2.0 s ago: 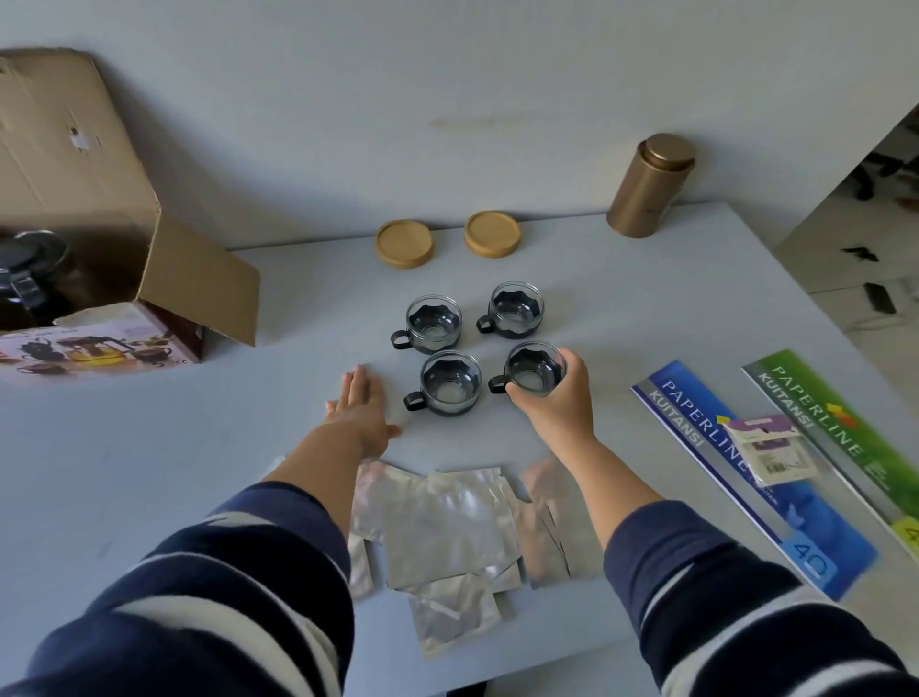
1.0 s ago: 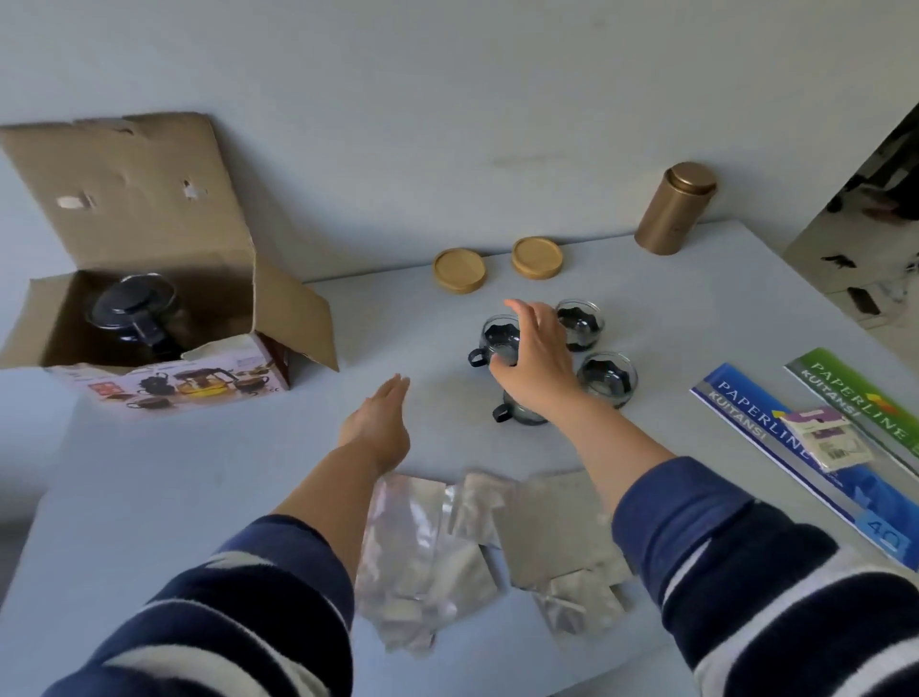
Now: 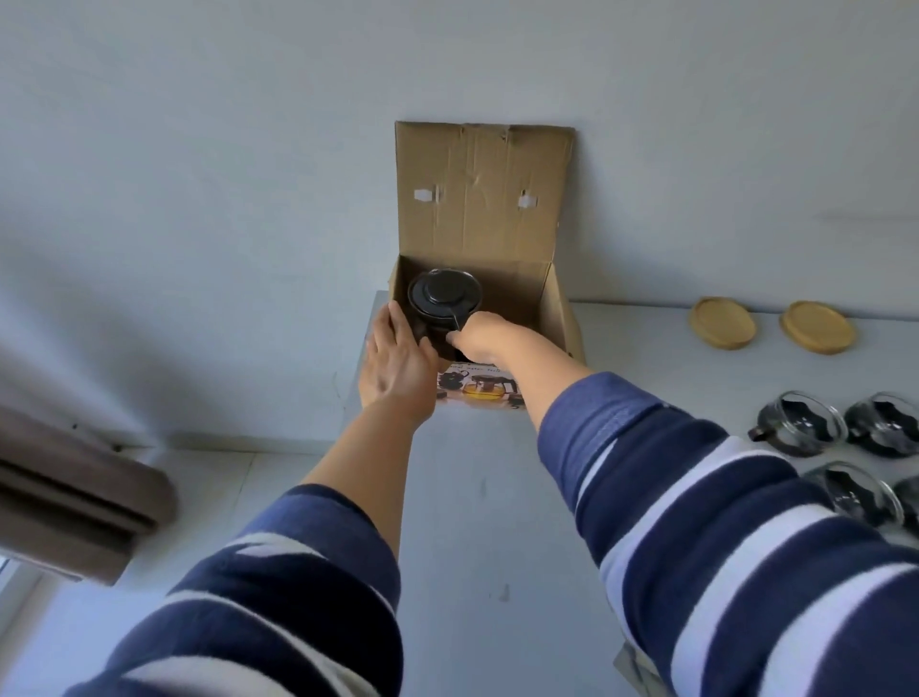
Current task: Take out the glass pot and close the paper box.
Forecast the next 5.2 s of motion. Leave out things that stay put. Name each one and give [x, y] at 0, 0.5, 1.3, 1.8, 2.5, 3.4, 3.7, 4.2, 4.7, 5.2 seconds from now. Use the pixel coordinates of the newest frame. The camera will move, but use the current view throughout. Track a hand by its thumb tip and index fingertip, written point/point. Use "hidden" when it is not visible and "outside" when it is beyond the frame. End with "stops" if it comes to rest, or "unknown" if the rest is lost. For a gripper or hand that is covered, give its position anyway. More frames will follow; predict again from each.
red cardboard tea set box: [474, 331] [475, 332] [462, 334] [458, 335] [466, 337] [449, 335] [459, 337] [462, 335] [461, 322] [456, 316]
glass teapot with black lid: [444, 309] [499, 261] [652, 313] [658, 316] stops
left hand: [419, 334]/[390, 297] [423, 335]/[390, 300] [421, 335]/[389, 301] [419, 333]/[388, 298] [419, 340]/[392, 297] [365, 331]/[312, 319] [386, 308]/[369, 269] [399, 312]/[377, 285] [373, 304]/[375, 292] [377, 320]/[389, 303]
right hand: [455, 334]/[466, 342] [531, 253]/[531, 265] [660, 327]/[673, 336] [669, 325]/[680, 334] [580, 378]/[572, 392] [516, 345]/[513, 353] [512, 345]/[509, 348] [518, 248]/[546, 224] [529, 294]/[543, 234] [550, 322]/[534, 308]

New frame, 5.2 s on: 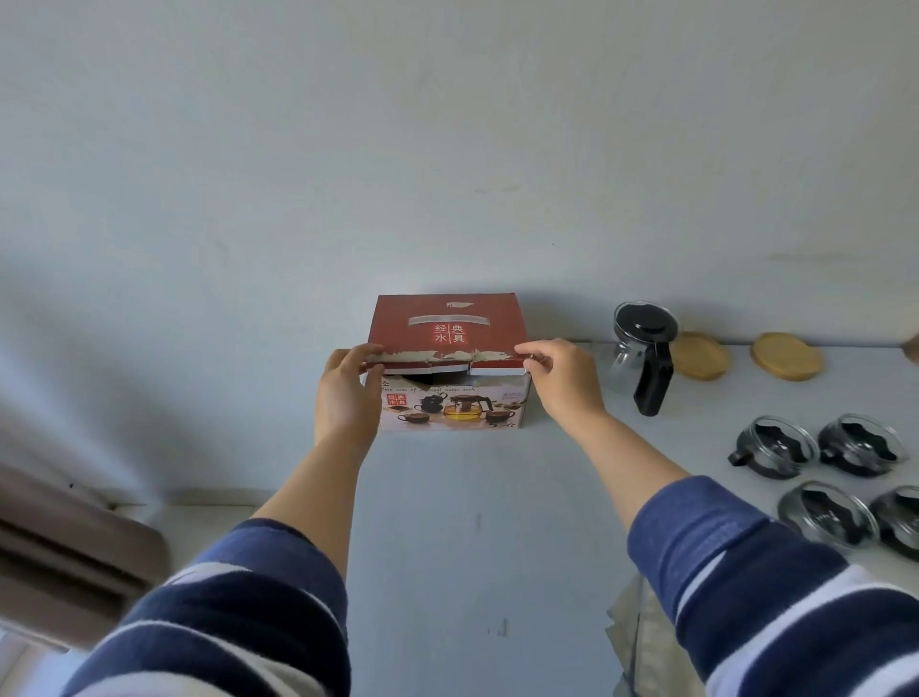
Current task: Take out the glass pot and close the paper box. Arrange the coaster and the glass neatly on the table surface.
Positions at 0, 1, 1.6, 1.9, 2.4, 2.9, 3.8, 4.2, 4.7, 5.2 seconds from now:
red cardboard tea set box: [448, 359] [444, 349] [441, 341] [426, 340] stops
round wooden coaster: [699, 354] [699, 354] [699, 354] [699, 354] [699, 354] [699, 354] [701, 389] [709, 405] [730, 407] [730, 407]
left hand: [374, 365]/[384, 349] [374, 347]/[383, 341] [399, 357]/[412, 324] [572, 395]/[585, 379] [687, 470]/[675, 438] stops
right hand: [532, 360]/[517, 348] [517, 356]/[512, 349] [569, 382]/[545, 350] [711, 397]/[675, 384] [810, 397]/[784, 382] [727, 373]/[720, 371] [729, 375]/[719, 373] [747, 393]/[733, 390] [818, 443]/[830, 413] [795, 534]/[854, 499]

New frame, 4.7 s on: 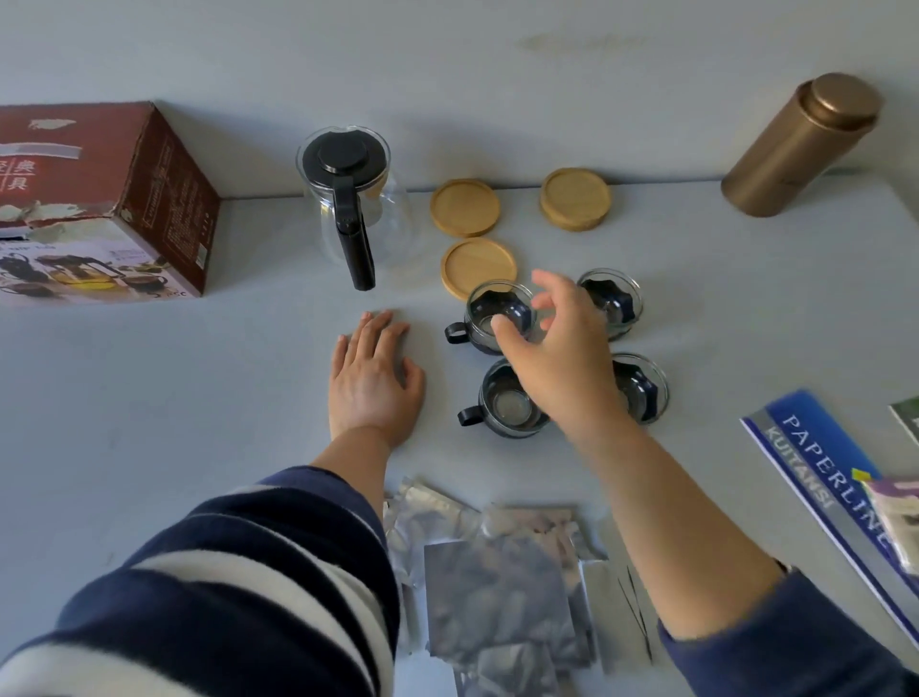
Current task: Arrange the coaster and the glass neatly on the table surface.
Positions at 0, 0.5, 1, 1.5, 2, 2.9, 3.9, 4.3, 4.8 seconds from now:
glass cup with black handle: [513, 398] [513, 398] [520, 346] [475, 181] [464, 185] stops
glass cup with black handle: [498, 315] [498, 315] [498, 315] [498, 315] [498, 315] [499, 317] [483, 253] stops
left hand: [404, 358]/[399, 323] [404, 358]/[399, 324] [405, 360]/[400, 325] [406, 361]/[401, 327] [406, 361]/[403, 330] [405, 360]/[399, 326] [405, 359]/[401, 328] [401, 359]/[398, 328] [510, 357]/[498, 332]
right hand: [494, 315]/[531, 274] [480, 421]/[557, 374] [481, 369]/[561, 321] [443, 195]/[503, 160] [431, 202]/[499, 166] [463, 334]/[543, 296] [448, 273]/[515, 237] [530, 211]/[544, 173] [607, 229]/[605, 239]

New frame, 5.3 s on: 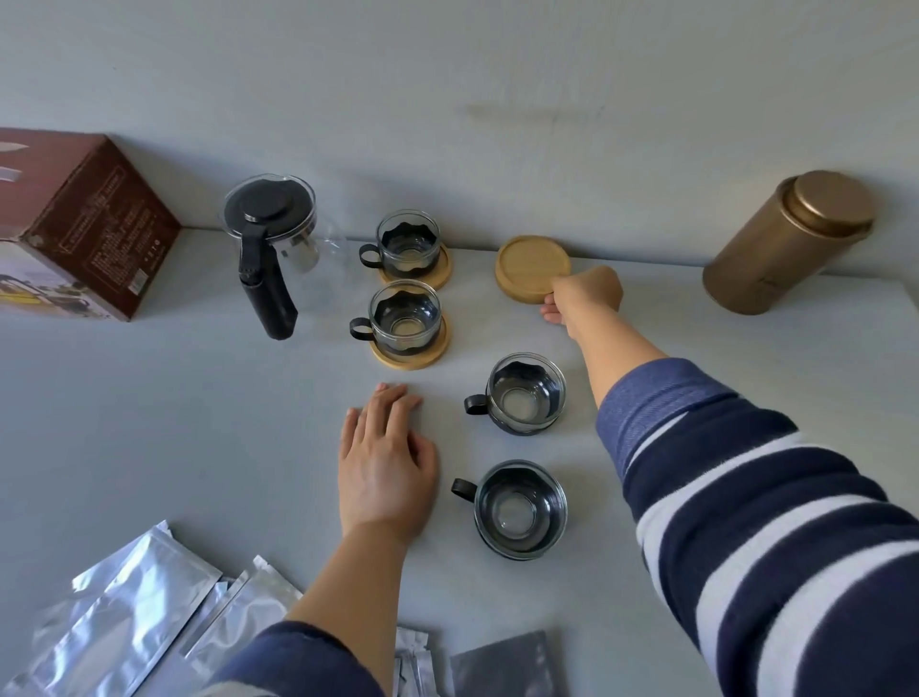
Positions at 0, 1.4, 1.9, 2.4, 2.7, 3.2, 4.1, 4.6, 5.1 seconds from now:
glass cup with black handle: [518, 509] [518, 509] [518, 504] [546, 438] [556, 275] [532, 251] stops
glass cup with black handle: [524, 394] [524, 394] [524, 394] [524, 394] [524, 394] [524, 394] [524, 392] [547, 345] [538, 324]
round wooden coaster: [533, 266] [532, 333] stops
right hand: [561, 293]/[554, 293] [560, 373]/[581, 372] [473, 545]/[556, 490] [504, 484]/[571, 415] [525, 306]/[576, 262] [512, 275]/[554, 238] [479, 418]/[555, 381] [508, 366]/[569, 338] [503, 349]/[559, 320]

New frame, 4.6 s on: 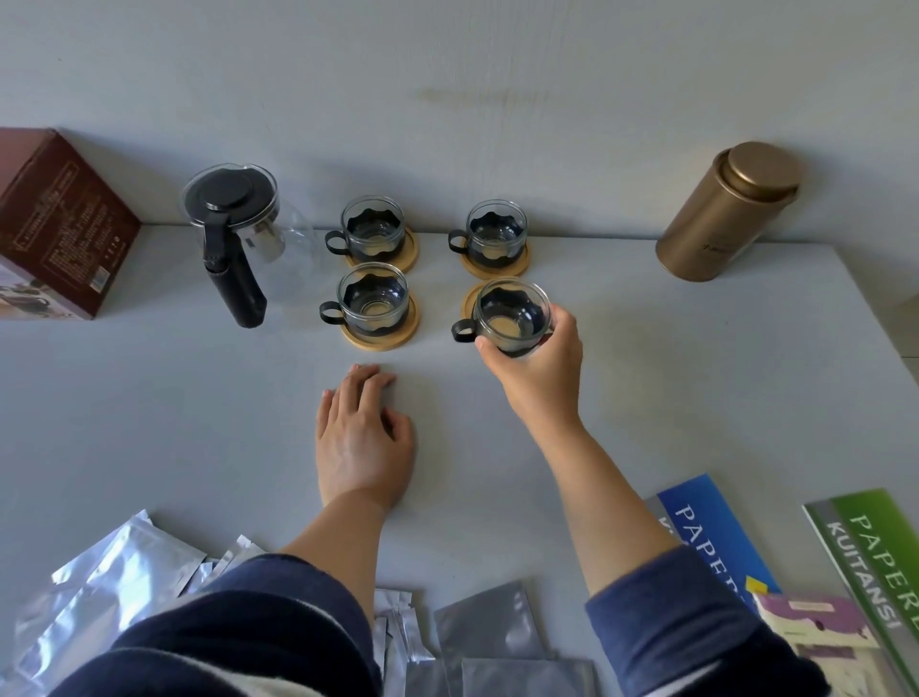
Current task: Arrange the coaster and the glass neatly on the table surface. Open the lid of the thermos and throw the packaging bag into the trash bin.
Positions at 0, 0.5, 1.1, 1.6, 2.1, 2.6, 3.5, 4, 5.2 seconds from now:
glass cup with black handle: [511, 318] [503, 300] stops
bronze thermos lid: [761, 168] [761, 168] [761, 168] [761, 168] [742, 173] [736, 149] [731, 206] [636, 323] [642, 325]
bronze thermos body: [719, 220] [719, 220] [719, 220] [719, 220] [724, 228] [713, 222] [653, 221] [650, 221] [645, 222]
left hand: [388, 413]/[387, 379] [388, 414]/[388, 379] [438, 400]/[429, 375] [725, 264]/[699, 219] [768, 236]/[711, 189] [750, 229]/[705, 175] [669, 233]/[638, 195] [670, 247]/[625, 192] [729, 628]/[676, 540]
right hand: [476, 339]/[533, 311] [471, 326]/[523, 296] [701, 325]/[696, 288] [763, 159]/[759, 128] [737, 169]/[741, 144] [718, 164]/[721, 136] [715, 217]/[730, 177] [617, 345]/[636, 312] [835, 672]/[807, 605]

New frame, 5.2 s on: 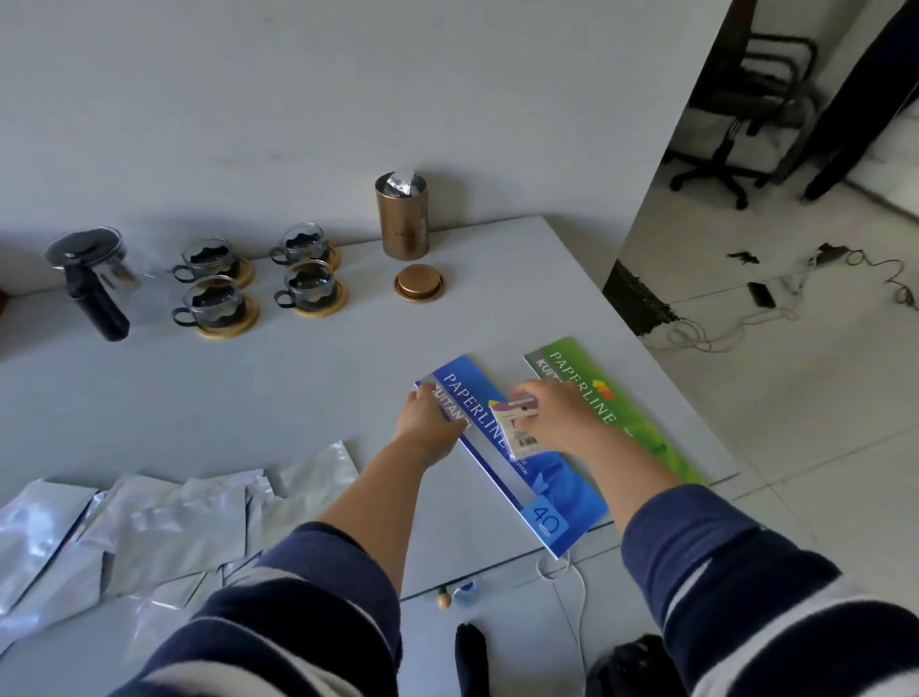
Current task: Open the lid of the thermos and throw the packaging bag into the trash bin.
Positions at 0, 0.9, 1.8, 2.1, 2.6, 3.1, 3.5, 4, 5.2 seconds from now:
bunch of silver foil packaging bags: [175, 535] [193, 539] [114, 549] [113, 552] [122, 555] [117, 556] [138, 541] [425, 517] outside
left hand: [464, 418]/[437, 387] [167, 539]/[136, 494] [80, 546]/[7, 534] [90, 569]/[31, 548] [102, 573]/[34, 518] [93, 580]/[53, 522] [112, 561]/[110, 532] [407, 528]/[394, 490] outside/[791, 595]
right hand: [521, 419]/[509, 394] [333, 520]/[309, 452] [162, 535]/[266, 467] [139, 573]/[225, 504] [131, 588]/[212, 487] [129, 588]/[190, 500] [168, 532]/[222, 482] [459, 524]/[496, 496] outside

